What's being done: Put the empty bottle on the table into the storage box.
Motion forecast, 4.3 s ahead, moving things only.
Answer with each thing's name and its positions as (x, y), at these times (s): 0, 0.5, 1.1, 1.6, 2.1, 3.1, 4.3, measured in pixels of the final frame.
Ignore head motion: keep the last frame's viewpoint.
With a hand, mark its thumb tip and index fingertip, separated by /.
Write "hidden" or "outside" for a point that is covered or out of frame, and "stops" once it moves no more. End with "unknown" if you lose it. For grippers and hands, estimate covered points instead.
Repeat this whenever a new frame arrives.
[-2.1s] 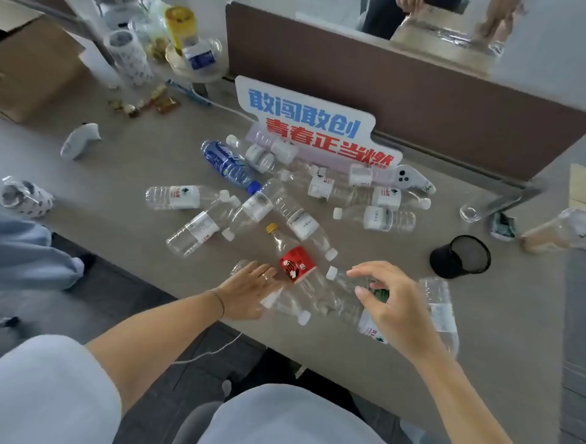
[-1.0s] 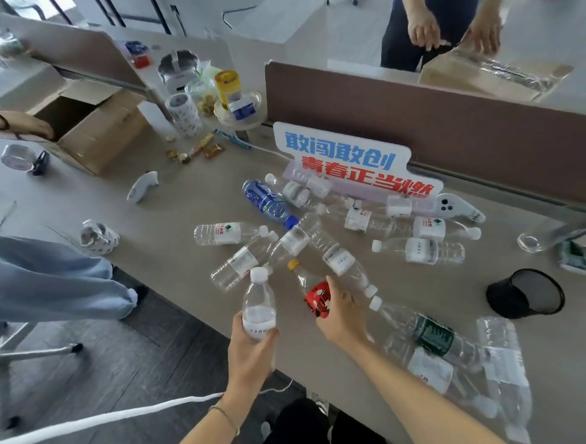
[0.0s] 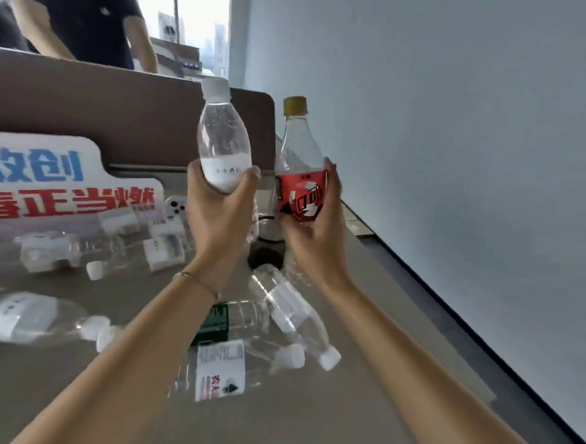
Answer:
clear bottle with white label: (226, 169) outside outside outside outside outside outside
red-label cola bottle with yellow cap: (302, 194) outside outside outside outside outside outside
water bottle with red-and-white label: (224, 369) (224, 369) (224, 369) (224, 369) (224, 369) (224, 369) (127, 348)
green-label water bottle: (209, 324) (209, 324) (209, 324) (209, 324) (209, 324) (209, 324) (200, 304)
left hand: (254, 170)/(229, 166) (567, 346)/(506, 314) outside outside/(437, 432) (455, 443)/(452, 435) (454, 366)/(453, 323) (158, 382)/(131, 340)
right hand: (279, 217)/(326, 163) outside outside outside outside (491, 361)/(486, 344) (234, 293)/(201, 273)

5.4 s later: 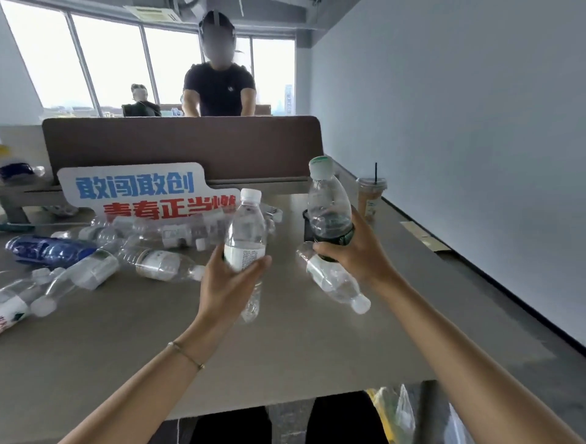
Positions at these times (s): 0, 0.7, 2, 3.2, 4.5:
water bottle with red-and-white label: (244, 255) (526, 295) outside stops
green-label water bottle: (331, 224) outside outside stops
ribbed water bottle with red-and-white label: (257, 238) (257, 238) (257, 238) (257, 238) (237, 229)
clear water bottle with white-and-red label: (331, 276) (331, 276) (331, 276) (331, 276) (313, 259)
left hand: (270, 259)/(253, 250) outside (571, 411)/(555, 393) (518, 296)/(522, 261) (245, 242)/(244, 220)
right hand: (313, 248)/(322, 216) outside outside (515, 300)/(513, 272) (287, 257)/(294, 228)

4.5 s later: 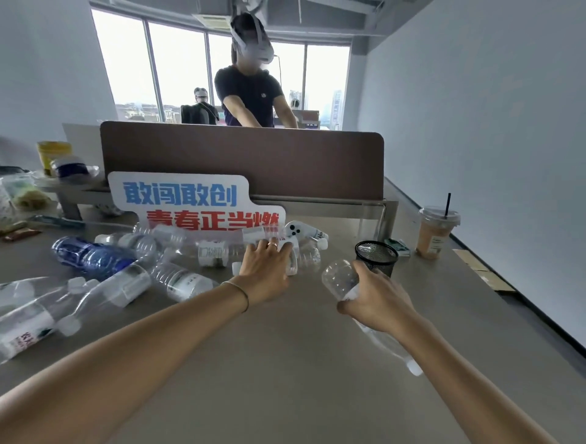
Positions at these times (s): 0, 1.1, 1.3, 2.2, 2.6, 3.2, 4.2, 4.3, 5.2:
ribbed water bottle with red-and-white label: (279, 260) (337, 258) (381, 278) outside outside outside outside outside hidden
clear water bottle with white-and-red label: (366, 311) (421, 310) (504, 349) hidden outside outside outside outside hidden
left hand: (287, 276)/(287, 248) (348, 280)/(334, 249) (391, 304)/(381, 266) outside outside outside outside outside (360, 338)/(367, 299)
right hand: (336, 307)/(347, 268) (387, 304)/(415, 248) (457, 339)/(494, 271) unknown

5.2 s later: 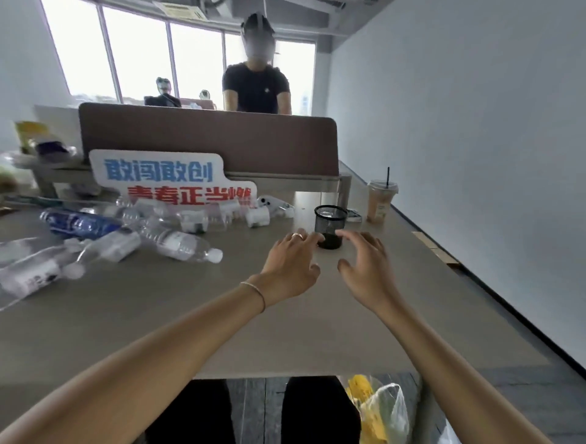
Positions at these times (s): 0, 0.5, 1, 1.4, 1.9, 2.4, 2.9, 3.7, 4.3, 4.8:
clear bottle with white label: (179, 244) (179, 244) (192, 244) (138, 187) outside outside outside (270, 231) (503, 285) outside
water bottle with red-and-white label: (35, 276) (35, 276) (35, 276) (35, 276) (40, 278) (31, 284) (97, 248) (335, 240) outside outside
left hand: (316, 262)/(321, 235) (180, 244)/(188, 220) (188, 257)/(195, 230) (153, 203)/(133, 178) outside outside (14, 257)/outside (285, 246)/(271, 222) (505, 308)/(479, 280) outside
right hand: (343, 266)/(339, 235) (239, 227)/(230, 204) (214, 229)/(206, 206) (166, 228)/(151, 205) (43, 274)/(13, 257) (38, 289)/(2, 270) (78, 267)/(80, 232) (329, 258)/(337, 221) outside outside

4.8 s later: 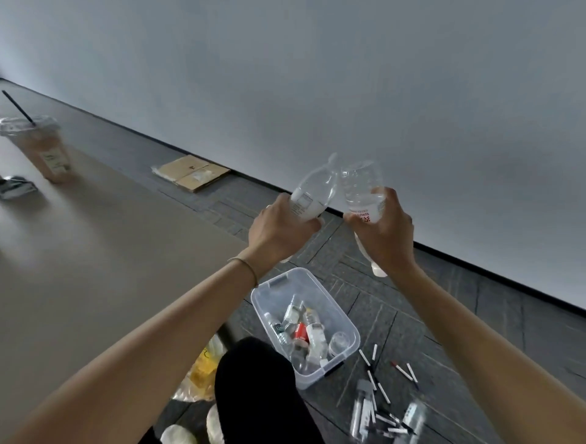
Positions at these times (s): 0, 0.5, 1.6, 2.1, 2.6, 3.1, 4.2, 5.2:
clear bottle with white label: (306, 201) (292, 272) hidden hidden hidden hidden hidden hidden
water bottle with red-and-white label: (365, 211) (350, 272) hidden hidden hidden hidden hidden hidden
left hand: (321, 218)/(296, 210) (304, 279)/(286, 275) (302, 297)/(303, 275) (289, 274)/(297, 240) (96, 272)/(90, 227) outside unknown
right hand: (349, 213)/(372, 192) (336, 273)/(349, 254) (329, 285)/(326, 274) (311, 259)/(304, 242) (133, 255)/(115, 227) outside unknown

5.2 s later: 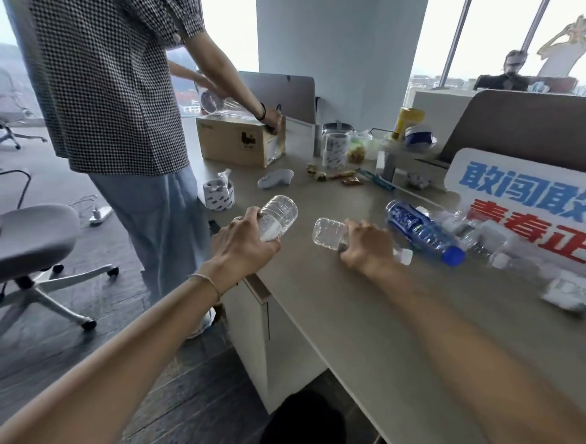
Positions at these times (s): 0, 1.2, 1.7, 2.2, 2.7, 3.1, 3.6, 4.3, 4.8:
clear bottle with white label: (268, 225) outside hidden hidden hidden hidden hidden hidden hidden
water bottle with red-and-white label: (355, 241) outside hidden hidden hidden hidden hidden hidden hidden
left hand: (279, 234)/(260, 211) outside unknown
right hand: (343, 250)/(346, 228) outside unknown

